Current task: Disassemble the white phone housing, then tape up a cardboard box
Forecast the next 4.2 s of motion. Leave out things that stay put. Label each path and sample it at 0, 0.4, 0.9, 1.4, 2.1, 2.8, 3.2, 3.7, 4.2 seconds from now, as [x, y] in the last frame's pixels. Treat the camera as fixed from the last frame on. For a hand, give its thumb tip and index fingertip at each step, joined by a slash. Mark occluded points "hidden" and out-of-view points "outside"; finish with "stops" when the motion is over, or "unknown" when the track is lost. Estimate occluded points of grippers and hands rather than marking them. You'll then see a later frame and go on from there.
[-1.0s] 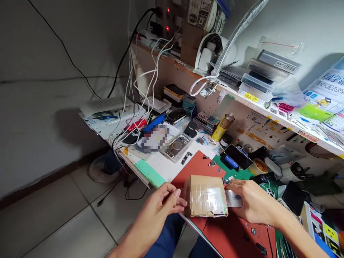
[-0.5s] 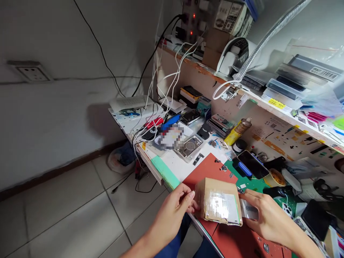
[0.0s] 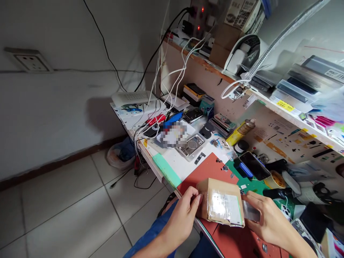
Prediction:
small brown cardboard box: [221, 203] [223, 202] [232, 203] [230, 204] [232, 205] [215, 199] [197, 200] [192, 198] [190, 198]
roll of clear packing tape: [253, 211] [252, 211] [248, 209] [247, 208] [252, 211] [251, 214] [239, 213] [240, 229] [235, 229]
left hand: [201, 194]/[199, 204] [203, 226]/[202, 195] [232, 238]/[246, 190] [230, 224]/[239, 190] [221, 249]/[243, 192] [209, 235]/[220, 190] [179, 219]/[190, 181] [177, 213]/[183, 182] [176, 213]/[182, 182]
right hand: [249, 217]/[241, 209] [249, 218]/[241, 210] [248, 217]/[244, 210] [247, 215]/[246, 210] [243, 218]/[244, 204] [251, 228]/[255, 201] [244, 224]/[238, 204] [246, 238]/[237, 222] [239, 234]/[232, 220]

